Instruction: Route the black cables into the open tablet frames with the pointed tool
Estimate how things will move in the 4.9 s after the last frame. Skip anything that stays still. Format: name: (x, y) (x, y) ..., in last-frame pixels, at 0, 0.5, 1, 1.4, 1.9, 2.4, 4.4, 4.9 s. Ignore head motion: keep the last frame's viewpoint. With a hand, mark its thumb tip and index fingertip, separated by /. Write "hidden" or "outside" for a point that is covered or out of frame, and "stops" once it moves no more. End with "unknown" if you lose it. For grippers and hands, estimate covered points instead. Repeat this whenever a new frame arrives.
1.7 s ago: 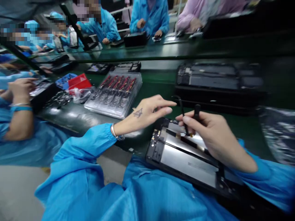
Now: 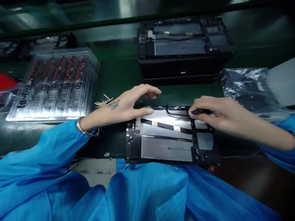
black pointed tweezers: (202, 112) (201, 110) (201, 110) (201, 109) (204, 108) (201, 110) (179, 163) hidden
open tablet frame: (171, 135) (171, 135) (171, 135) (171, 135) (171, 135) (171, 135) (169, 129) hidden
thin black flex cable: (176, 114) (176, 113) (177, 114) (177, 114) (180, 113) (179, 113) (189, 111) hidden
left hand: (154, 112)/(161, 94) (158, 125)/(165, 116) (160, 124)/(165, 116) (159, 120)/(163, 116) (166, 119)/(169, 116) (161, 121)/(170, 111) (183, 104)/(171, 105) (201, 72)/(176, 85)

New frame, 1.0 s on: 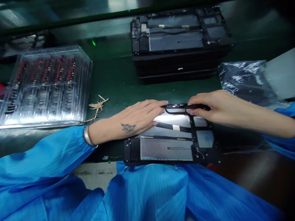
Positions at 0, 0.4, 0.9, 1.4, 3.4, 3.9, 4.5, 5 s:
black pointed tweezers: (200, 107) (200, 106) (202, 105) (200, 107) (179, 165) hidden (290, 127) (270, 122)
open tablet frame: (171, 134) (171, 134) (171, 134) (171, 134) (169, 130) hidden (219, 102) (206, 105)
thin black flex cable: (175, 112) (176, 112) (179, 111) (177, 111) (188, 110) hidden hidden hidden
left hand: (158, 124)/(163, 115) (157, 119)/(161, 115) (164, 118)/(167, 115) (159, 121)/(168, 110) (181, 103)/(169, 104) unknown

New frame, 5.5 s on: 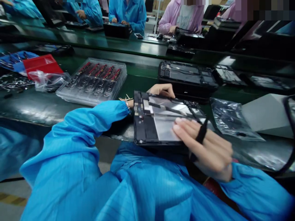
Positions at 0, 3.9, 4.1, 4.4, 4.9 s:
black pointed tweezers: (200, 139) (195, 147) outside (290, 153) (272, 143)
open tablet frame: (187, 74) hidden (191, 121) (177, 130) (172, 132)
right hand: (186, 140)/(180, 128) (195, 168)/(191, 144) (286, 161)/(280, 154) (271, 146)/(269, 142) (259, 137)/(255, 134)

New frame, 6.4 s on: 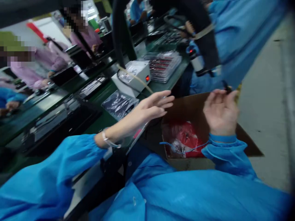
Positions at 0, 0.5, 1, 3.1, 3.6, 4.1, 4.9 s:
black pointed tweezers: (227, 88) (60, 133) (68, 143) hidden hidden hidden (34, 176)
left hand: (164, 109)/(172, 93) (68, 166)/(76, 158) (69, 169)/(78, 163) outside outside outside (14, 197)/(21, 195)
right hand: (238, 91)/(231, 94) (47, 146)/(58, 143) (65, 150)/(72, 149) unknown

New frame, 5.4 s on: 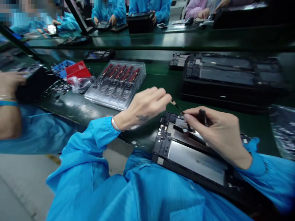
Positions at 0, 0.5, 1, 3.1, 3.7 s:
black pointed tweezers: (202, 117) (202, 111) (220, 101) hidden (220, 108)
thin black flex cable: (182, 113) (184, 111) (193, 99) hidden (194, 107)
left hand: (164, 99)/(160, 104) (135, 97)/(145, 92) (200, 110)/(186, 117) (161, 138)/(162, 131) (209, 100)/(206, 104)
right hand: (185, 115)/(182, 117) (183, 113)/(183, 115) (194, 103)/(190, 101) unknown

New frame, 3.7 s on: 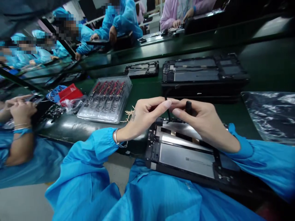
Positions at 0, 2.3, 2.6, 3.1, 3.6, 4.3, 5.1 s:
black pointed tweezers: (189, 107) hidden (222, 126) (219, 127) (245, 174) (216, 171) outside
open tablet frame: (191, 153) (191, 153) (191, 153) (191, 153) (184, 146) (205, 143) (236, 120)
thin black flex cable: (168, 110) (198, 127) (198, 127) (197, 127) (202, 123) (214, 114) hidden
left hand: (174, 103)/(177, 105) (179, 128)/(184, 126) (178, 126)/(188, 125) (181, 127)/(189, 126) (193, 123)/(200, 123) (205, 109)/(203, 107) (195, 90)/(177, 109)

